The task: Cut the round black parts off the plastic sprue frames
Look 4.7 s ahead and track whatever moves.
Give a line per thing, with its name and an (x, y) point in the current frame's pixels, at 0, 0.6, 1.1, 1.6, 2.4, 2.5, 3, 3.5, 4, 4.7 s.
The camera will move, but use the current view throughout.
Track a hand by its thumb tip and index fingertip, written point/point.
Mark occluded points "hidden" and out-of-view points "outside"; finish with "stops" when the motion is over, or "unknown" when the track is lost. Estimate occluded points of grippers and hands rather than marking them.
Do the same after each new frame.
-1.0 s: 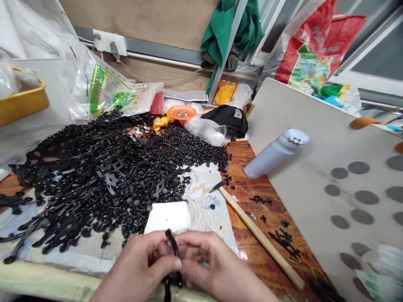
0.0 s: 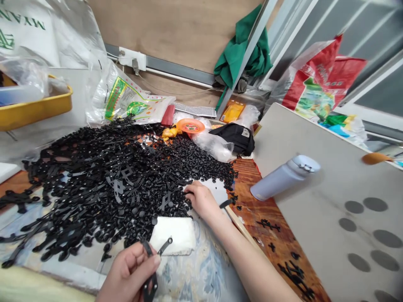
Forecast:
black plastic sprue frame: (151, 270) (147, 273) (147, 273) (146, 274) (147, 275) (147, 275) (147, 272) (155, 289) (172, 278) (177, 280)
wooden-handled hammer: (249, 238) (249, 238) (249, 238) (249, 238) (249, 238) (249, 238) (249, 238) (249, 238) (278, 260) (293, 265)
small round black part: hidden (175, 231) (171, 239) stops
left hand: (164, 250)/(159, 264) (154, 243)/(150, 254) (156, 243)/(152, 252) (153, 243)/(151, 253) (155, 242)/(151, 254) (155, 242)/(151, 254) (153, 243)/(150, 252) (164, 252)/(157, 268) (181, 252)/(171, 255) (185, 252)/(172, 272)
right hand: (190, 194)/(184, 194) (175, 236)/(164, 219) (184, 229)/(177, 235) (174, 218)/(170, 224) (184, 242)/(179, 242) (181, 241)/(178, 238) (175, 228)/(169, 229) (204, 215)/(199, 206) (236, 221)/(237, 218) (243, 218)/(241, 214)

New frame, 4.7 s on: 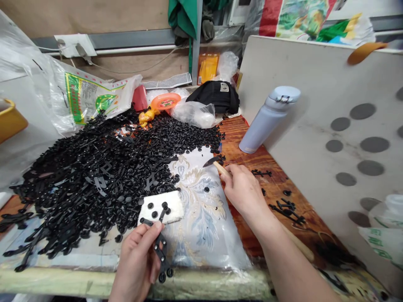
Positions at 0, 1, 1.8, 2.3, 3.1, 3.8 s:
black plastic sprue frame: (160, 245) (161, 248) (152, 247) (161, 229) (161, 225) (161, 224)
wooden-handled hammer: (252, 204) (218, 228) (230, 218) (231, 225) stops
left hand: (163, 221)/(158, 239) (162, 221)/(158, 245) (157, 224)/(155, 242) (163, 214)/(156, 235) (164, 213)/(152, 230) (164, 211)/(153, 229)
right hand: (227, 175)/(225, 173) (189, 215)/(175, 208) (201, 201)/(193, 198) (205, 205)/(198, 202) stops

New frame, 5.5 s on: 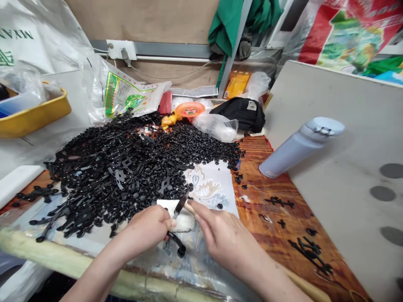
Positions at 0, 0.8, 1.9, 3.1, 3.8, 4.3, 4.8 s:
black plastic sprue frame: (171, 235) (170, 233) (172, 230) (172, 231) (174, 230) (168, 234) (162, 241)
wooden-handled hammer: (236, 241) (236, 244) (237, 251) (237, 251) (237, 250) (224, 237) (212, 229)
left hand: (174, 222)/(167, 235) (174, 220)/(160, 232) (177, 215)/(164, 231) (178, 216)/(166, 234) (180, 216)/(167, 235) (175, 219)/(166, 238) (169, 224)/(158, 243)
right hand: (200, 218)/(187, 204) (198, 213)/(185, 202) (203, 219)/(191, 209) (203, 220)/(192, 209) (203, 221)/(193, 209) (185, 215)/(182, 208) (179, 218)/(175, 214)

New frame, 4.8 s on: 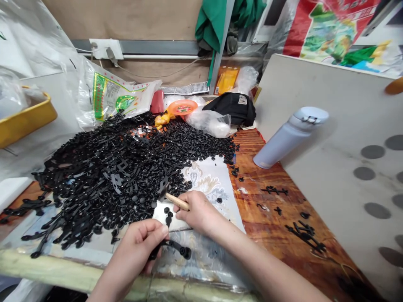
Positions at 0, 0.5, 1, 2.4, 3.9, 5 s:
black plastic sprue frame: (166, 242) (175, 233) (179, 231) (175, 233) (177, 235) (167, 254)
wooden-handled hammer: (214, 224) (234, 226) (234, 224) (231, 227) (229, 229) (216, 223)
left hand: (171, 224)/(162, 244) (181, 217)/(172, 234) (186, 217)/(173, 238) (177, 220)/(164, 236) (176, 223)/(163, 236) (165, 238)/(160, 258)
right hand: (181, 217)/(176, 214) (201, 199)/(207, 210) (200, 204)/(203, 213) (201, 207)/(190, 196) (203, 212)/(188, 198) (184, 215)/(180, 218)

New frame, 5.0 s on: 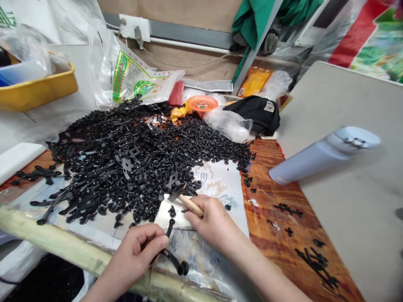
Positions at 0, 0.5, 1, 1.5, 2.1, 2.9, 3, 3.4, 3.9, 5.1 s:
black plastic sprue frame: (168, 250) (170, 247) (181, 233) (183, 231) (185, 231) (184, 235) (184, 234) (182, 234) (182, 236) (179, 232)
wooden-handled hammer: (224, 230) (224, 230) (226, 231) (227, 234) (226, 232) (257, 249) (257, 246) (250, 243) (247, 248) (258, 242)
left hand: (168, 233)/(161, 252) (171, 232)/(159, 251) (184, 220)/(170, 237) (190, 216)/(174, 234) (192, 217)/(174, 236) (185, 220)/(170, 233) (185, 222)/(169, 233) (182, 221)/(167, 233) (183, 222)/(168, 234) (186, 217)/(172, 235)
right hand: (190, 214)/(186, 217) (191, 216)/(187, 214) (192, 216)/(186, 210) (190, 215)/(186, 209) (191, 215)/(186, 210) (215, 219)/(201, 205) (219, 215)/(205, 196) (216, 219)/(204, 197) (210, 222)/(198, 204) (225, 205)/(220, 188)

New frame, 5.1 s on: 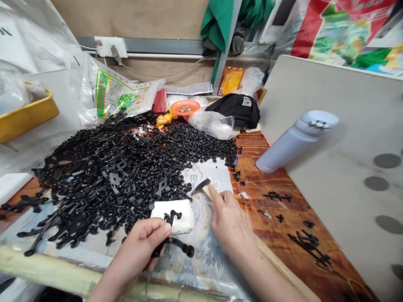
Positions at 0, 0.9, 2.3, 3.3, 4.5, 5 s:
black plastic sprue frame: (169, 239) (169, 251) (177, 239) (172, 241) stops
wooden-handled hammer: (249, 236) (247, 240) (247, 240) (250, 238) (231, 248) (244, 248)
small round black part: (179, 216) (189, 220) (178, 216) (180, 219) stops
left hand: (174, 222)/(163, 243) (174, 229)/(171, 250) (184, 225)/(169, 247) (185, 228)/(164, 240) (177, 231)/(161, 240) (177, 232)/(161, 240)
right hand: (216, 204)/(210, 187) (191, 228)/(187, 222) (180, 222)/(180, 218) (231, 219)/(228, 216) (223, 245)/(207, 217) (230, 243)/(216, 212)

